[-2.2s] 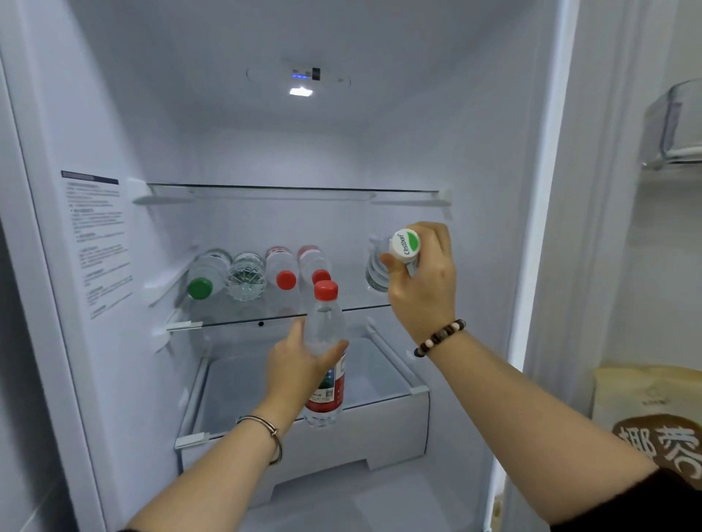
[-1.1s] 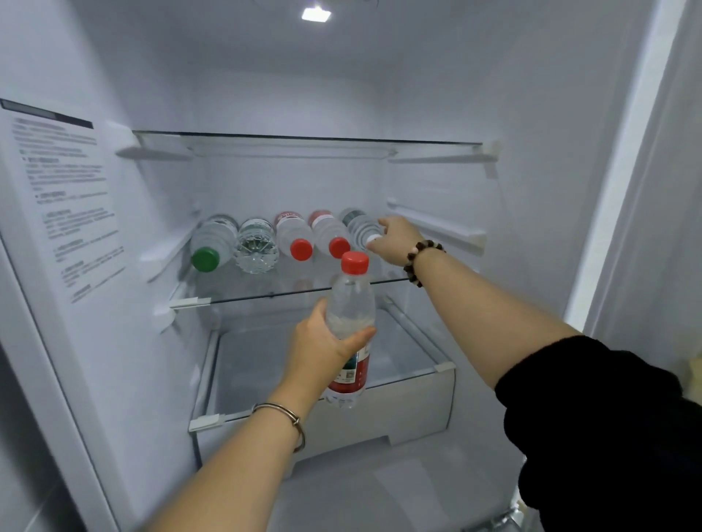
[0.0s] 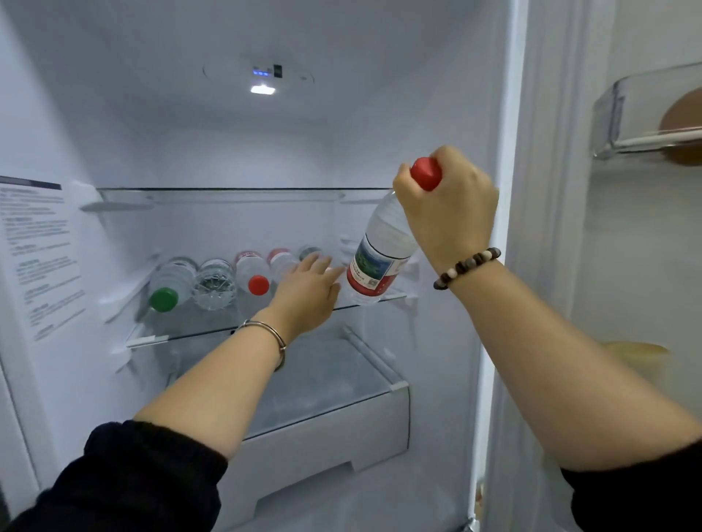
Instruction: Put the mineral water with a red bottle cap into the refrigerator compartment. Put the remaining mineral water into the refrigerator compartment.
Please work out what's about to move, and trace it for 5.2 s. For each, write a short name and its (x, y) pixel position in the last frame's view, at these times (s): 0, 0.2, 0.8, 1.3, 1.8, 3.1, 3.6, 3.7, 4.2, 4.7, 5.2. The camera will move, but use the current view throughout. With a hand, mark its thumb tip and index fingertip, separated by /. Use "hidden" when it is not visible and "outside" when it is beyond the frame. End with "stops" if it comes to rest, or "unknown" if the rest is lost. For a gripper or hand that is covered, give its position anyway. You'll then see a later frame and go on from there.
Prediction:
water bottle with red cap: (386, 239) (377, 240) (355, 265) (344, 258) (344, 260) hidden hidden hidden hidden hidden hidden
right hand: (408, 159)/(430, 180) (389, 181)/(404, 193) (367, 265)/(374, 261) (361, 263)/(361, 274) (361, 275)/(365, 277) unknown

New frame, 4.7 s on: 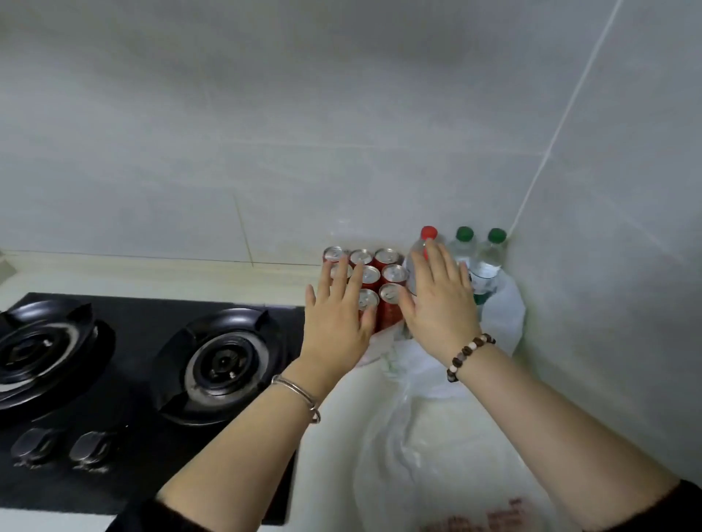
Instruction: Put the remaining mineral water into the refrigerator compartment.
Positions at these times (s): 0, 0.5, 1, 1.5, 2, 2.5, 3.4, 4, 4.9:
water bottle with red cap: (428, 279) (428, 279) (428, 281) (428, 268) (383, 263) outside hidden hidden hidden
water bottle with green cap: (462, 250) (462, 250) (454, 263) (468, 250) (435, 238) outside hidden hidden hidden
left hand: (372, 303)/(358, 266) (440, 260)/(431, 235) (445, 264)/(432, 249) (436, 246)/(427, 240) (388, 225)/(372, 221) outside unknown
right hand: (401, 288)/(416, 256) (468, 244)/(478, 227) (454, 236)/(462, 232) (480, 221)/(483, 209) (439, 193)/(446, 168) (25, 507)/(13, 458) unknown

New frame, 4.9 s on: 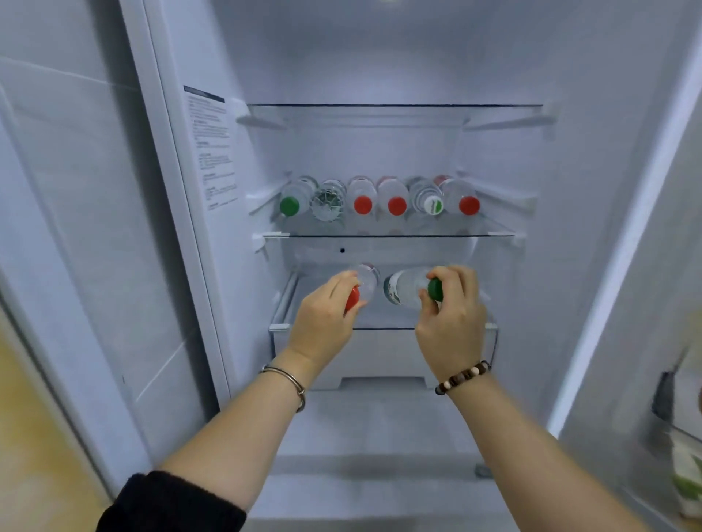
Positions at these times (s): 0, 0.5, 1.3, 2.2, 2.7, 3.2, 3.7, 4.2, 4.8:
water bottle with red cap: (360, 285) (327, 278) (309, 272) (303, 272) (301, 271) (305, 270) (305, 270) (305, 270) hidden
water bottle with green cap: (409, 289) (371, 276) (335, 268) (330, 273) (330, 271) (335, 271) (335, 271) (335, 271) hidden
left hand: (362, 298)/(355, 280) (333, 304)/(333, 283) (313, 284)/(304, 266) (302, 286)/(293, 268) (300, 302)/(297, 284) (326, 307)/(317, 279) (374, 331)/(364, 291) (528, 409)/(510, 340) unknown
right hand: (428, 291)/(431, 277) (375, 292)/(381, 283) (327, 284)/(342, 261) (324, 293)/(333, 264) (321, 292)/(332, 262) (340, 295)/(349, 273) (402, 318)/(421, 294) (575, 418)/(617, 352) unknown

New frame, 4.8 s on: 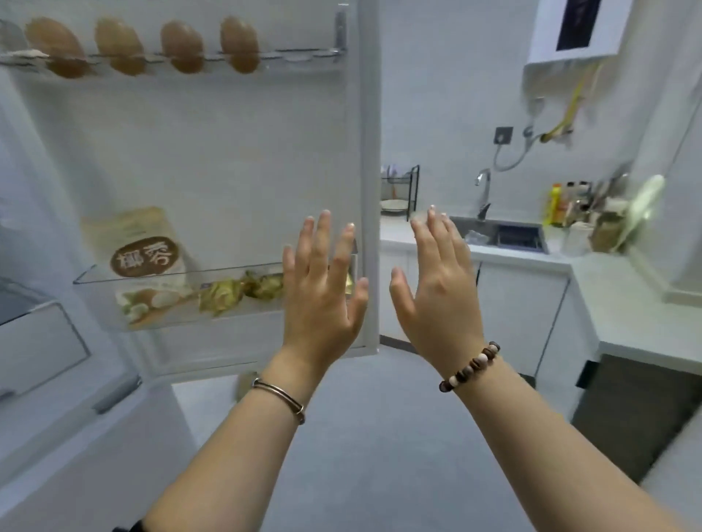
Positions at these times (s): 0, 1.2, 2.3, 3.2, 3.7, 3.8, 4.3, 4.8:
water bottle with red cap: hidden hidden hidden hidden hidden hidden outside (403, 409)
water bottle with green cap: hidden hidden hidden hidden hidden hidden outside (429, 409)
left hand: (363, 274)/(349, 223) outside unknown
right hand: (398, 266)/(416, 221) outside unknown

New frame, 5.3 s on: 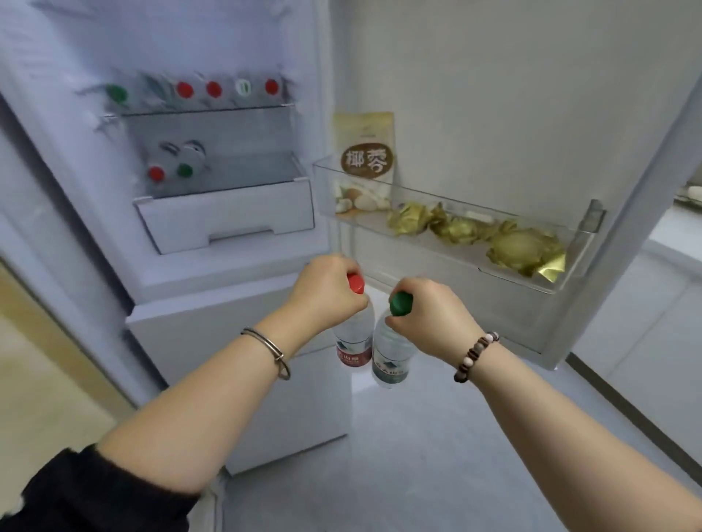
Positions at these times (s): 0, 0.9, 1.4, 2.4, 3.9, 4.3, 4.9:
water bottle with red cap: (354, 326) (213, 149) (210, 157) stops
water bottle with green cap: (393, 341) (240, 157) (235, 153) (226, 147) stops
left hand: (363, 290)/(361, 282) (212, 150)/(204, 144) (209, 173)/(206, 167) (209, 170)/(205, 158) (221, 161)/(217, 141) (240, 135)/(235, 108) (477, 203)/(484, 137)
right hand: (385, 309)/(391, 296) (246, 174)/(246, 155) (245, 168)/(248, 159) (223, 161)/(237, 146) (238, 154)/(257, 138) (243, 136)/(263, 108) (528, 211)/(586, 159)

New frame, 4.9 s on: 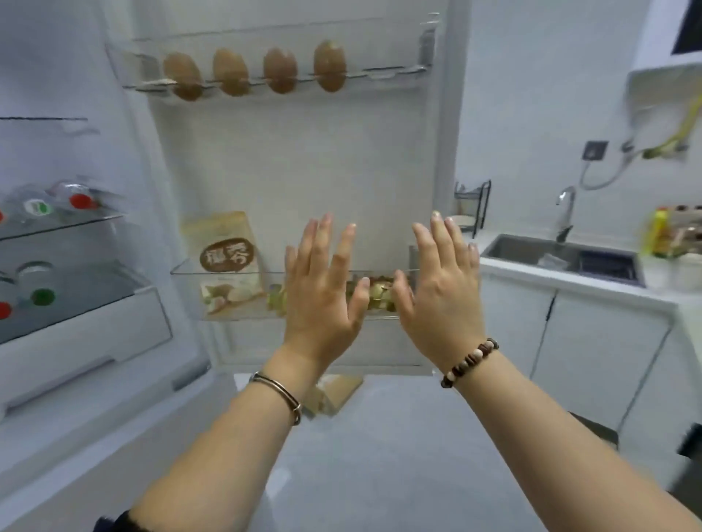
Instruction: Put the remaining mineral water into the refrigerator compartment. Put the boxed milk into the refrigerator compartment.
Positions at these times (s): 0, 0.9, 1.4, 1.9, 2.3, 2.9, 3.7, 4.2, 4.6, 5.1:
white and green milk carton: hidden hidden hidden hidden hidden hidden outside (479, 346) (299, 287) (137, 181)
white and green milk carton: hidden hidden hidden hidden hidden hidden hidden (528, 347) (348, 281) (206, 192)

